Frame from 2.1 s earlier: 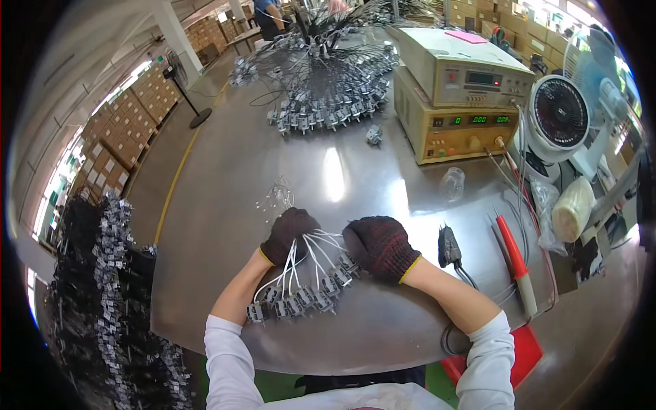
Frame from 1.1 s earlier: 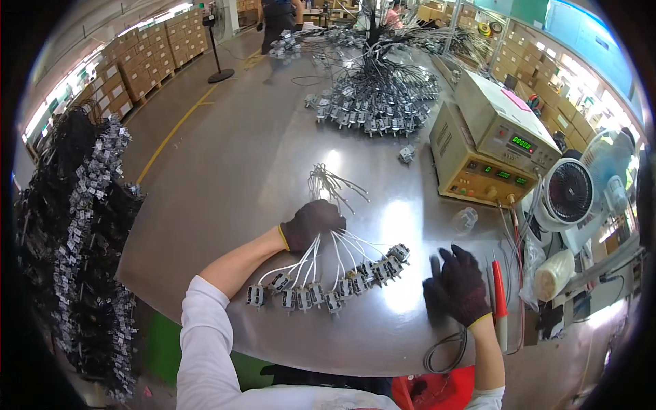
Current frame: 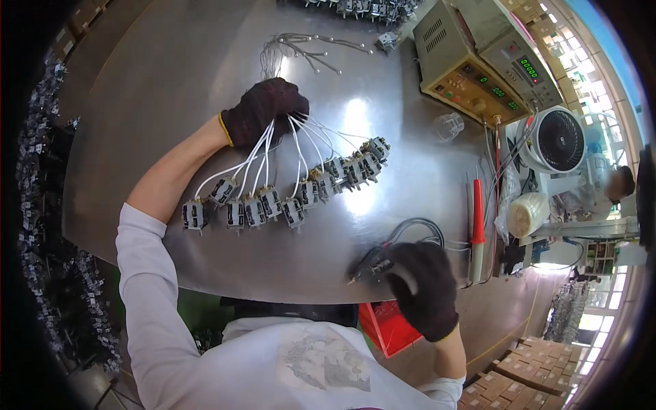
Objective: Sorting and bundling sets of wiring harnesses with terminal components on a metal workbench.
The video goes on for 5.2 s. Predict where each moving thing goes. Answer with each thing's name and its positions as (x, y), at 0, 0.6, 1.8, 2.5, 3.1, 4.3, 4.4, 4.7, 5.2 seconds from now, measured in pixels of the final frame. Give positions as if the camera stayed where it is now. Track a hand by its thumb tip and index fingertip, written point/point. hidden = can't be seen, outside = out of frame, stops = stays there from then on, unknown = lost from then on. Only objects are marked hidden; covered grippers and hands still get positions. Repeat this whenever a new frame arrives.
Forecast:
bundle of white-wired metal terminal components: (287, 164) (292, 164) (299, 174) (304, 172) (305, 174) (314, 174) (315, 174) (317, 175) (321, 175)
black test clip with cable: (375, 264) (375, 264) (421, 202) (418, 161) (416, 169) (411, 175) stops
left hand: (292, 122)/(294, 115) (301, 130)/(299, 121) (300, 138)/(301, 130) (305, 134)/(305, 126) (306, 132)/(305, 127) (310, 131)/(314, 125) stops
right hand: (393, 277)/(388, 250) (393, 277)/(396, 239) (424, 202)/(420, 183) (420, 172)/(418, 152) (419, 182)/(419, 162) (412, 190)/(410, 173) stops

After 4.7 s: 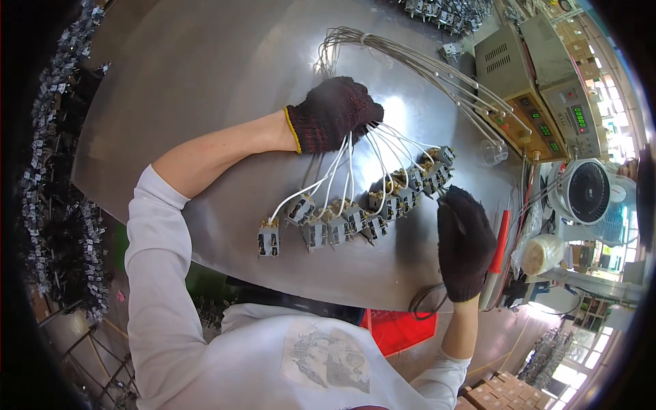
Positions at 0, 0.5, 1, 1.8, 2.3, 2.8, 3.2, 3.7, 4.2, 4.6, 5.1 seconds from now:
bundle of white-wired metal terminal components: (357, 172) (360, 173) (360, 173) (369, 170) (372, 173) (366, 172) (369, 171) (368, 165) (374, 166) (387, 159) (394, 163)
black test clip with cable: (446, 198) (449, 198) (445, 198) (449, 189) (437, 183) (430, 203) (431, 203) (421, 208) (422, 206) (421, 204) (428, 201)
left hand: (361, 125)/(363, 121) (356, 127)/(366, 119) (359, 127)/(366, 119) (365, 123)/(368, 118) (367, 123)/(370, 116) (364, 125)/(368, 118) (364, 125)/(368, 118) (361, 126)/(369, 120) (351, 131)/(395, 113) (307, 216)/(400, 210) (323, 232)/(414, 198)
right hand: (446, 213)/(451, 196) (447, 210)/(452, 195) (447, 210)/(450, 195) (448, 205)/(452, 190) (443, 200)/(440, 186) (433, 217)/(435, 202) (433, 219)/(437, 204) (420, 226)/(426, 211) (422, 225)/(426, 211) (421, 223)/(427, 208) (429, 220)/(433, 204)

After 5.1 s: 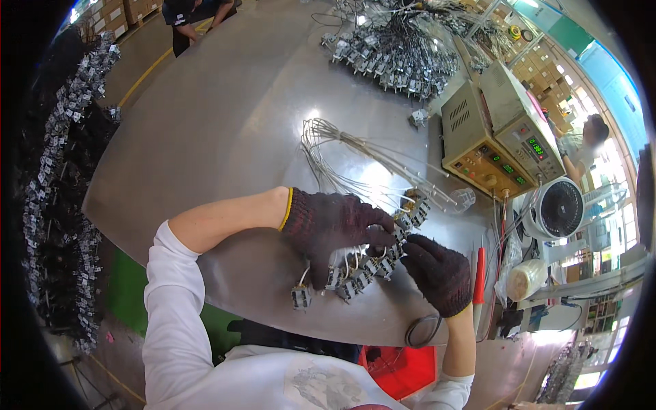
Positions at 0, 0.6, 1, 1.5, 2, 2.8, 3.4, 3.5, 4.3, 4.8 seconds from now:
black test clip with cable: (407, 246) (416, 257) (409, 255) (407, 268) (407, 268) (396, 284) (401, 294) (395, 293) (397, 281) (388, 274)
left hand: (318, 278)/(393, 244) (330, 285)/(390, 240) (335, 284)/(396, 238) (339, 283)/(393, 242) (338, 282)/(391, 241) (343, 279)/(397, 239) (352, 280)/(401, 230) (353, 280)/(402, 229) (370, 277)/(402, 235) (372, 275)/(387, 232)
right hand: (409, 262)/(411, 248) (420, 266)/(419, 255) (415, 266)/(415, 253) (413, 282)/(413, 267) (406, 287)/(406, 272) (397, 301)/(399, 286) (402, 308)/(403, 293) (398, 310)/(400, 294) (408, 288)/(404, 277) (402, 290)/(398, 276)

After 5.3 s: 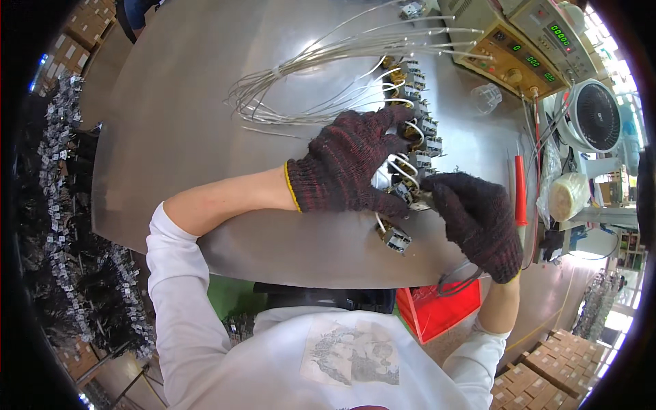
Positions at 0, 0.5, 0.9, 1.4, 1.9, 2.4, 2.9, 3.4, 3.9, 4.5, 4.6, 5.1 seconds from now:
bundle of white-wired metal terminal components: (395, 118) (395, 118) (389, 122) (396, 115) (396, 110) (400, 114) (399, 114) (423, 103) (436, 84) (292, 115) (229, 153) (186, 338)
black test clip with cable: (427, 193) (423, 187) (411, 196) (411, 210) (407, 205) (408, 264) (418, 236) (453, 225) (485, 213) stops
left hand: (393, 201)/(399, 150) (394, 200)/(401, 148) (391, 207)/(407, 148) (393, 206)/(415, 147) (393, 200)/(415, 146) (397, 204)/(416, 143) (407, 199)/(424, 144) (420, 190)/(454, 128) (406, 115)/(414, 58) (230, 137)/(225, 128) (169, 198)/(162, 185) (171, 365)/(162, 362)
right hand: (437, 195)/(427, 184) (434, 194)/(428, 184) (424, 209)/(417, 196) (422, 231)/(415, 214) (427, 230)/(413, 210) (420, 279)/(420, 262) (427, 258)/(425, 245) (461, 229)/(458, 207) (494, 184)/(497, 161) (436, 171)/(423, 147) (415, 182)/(394, 163) (334, 205)/(306, 199)

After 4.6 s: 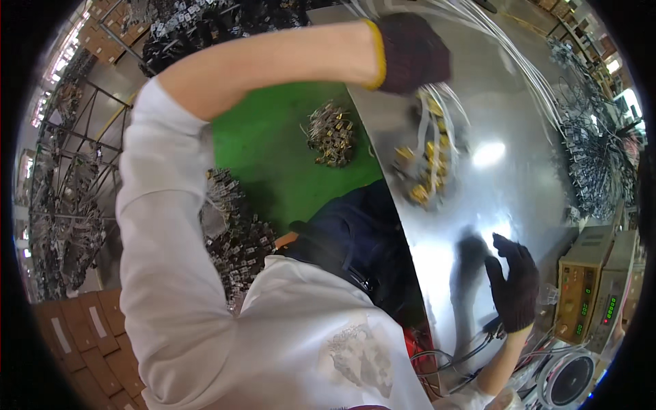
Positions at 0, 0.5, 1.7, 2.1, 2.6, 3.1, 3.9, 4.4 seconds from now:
bundle of white-wired metal terminal components: (433, 118) (224, 122) (223, 156) (223, 156) (223, 156) (223, 156) (223, 156) hidden
bundle of white-wired brass terminal components: (330, 137) (330, 137) (330, 137) (330, 137) (330, 137) (332, 137) (263, 177) (253, 148)
left hand: (422, 79)/(425, 70) (192, 108)/(189, 97) (179, 209)/(176, 205) (227, 193)/(229, 184) (332, 139)/(324, 124) (326, 146)/(324, 146) (250, 154)/(255, 153) (230, 131)/(234, 139)
right hand: (494, 261)/(499, 239) (455, 214)/(450, 190) (391, 106)/(381, 96) (383, 100)/(364, 92) (355, 63)/(344, 56) (351, 55)/(343, 44) (345, 51)/(342, 44) (342, 53)/(343, 52)

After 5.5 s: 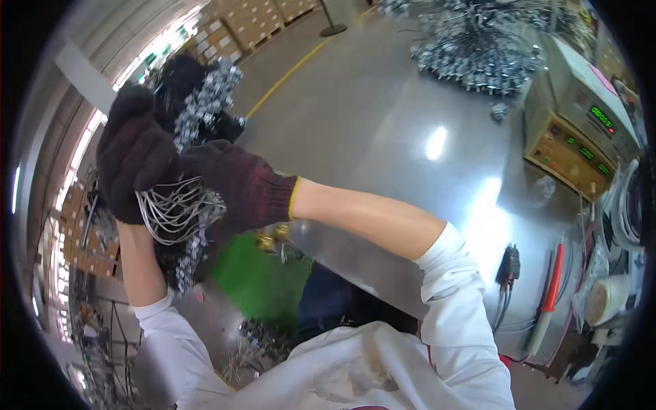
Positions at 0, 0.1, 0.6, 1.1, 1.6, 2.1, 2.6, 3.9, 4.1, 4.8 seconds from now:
bundle of white-wired brass terminal components: (210, 210) (255, 183) (375, 144) (421, 151) (419, 146) (460, 149) (444, 148) (428, 143) (428, 143) (424, 154)
left hand: (130, 125)/(148, 99) (180, 69)/(211, 47) (370, 35)/(407, 84) (350, 180)/(350, 189) (351, 153)/(352, 173) (399, 117)/(400, 112) (391, 90)/(401, 108) (369, 114)/(377, 107) stops
right hand: (219, 230)/(177, 168) (249, 208)/(221, 147) (386, 142)/(374, 129) (377, 163)/(378, 162) (372, 166)/(370, 160) (404, 248)/(398, 227) (320, 250)/(307, 229) (478, 174)/(479, 136) (476, 176)/(478, 142) (435, 195)/(455, 168)

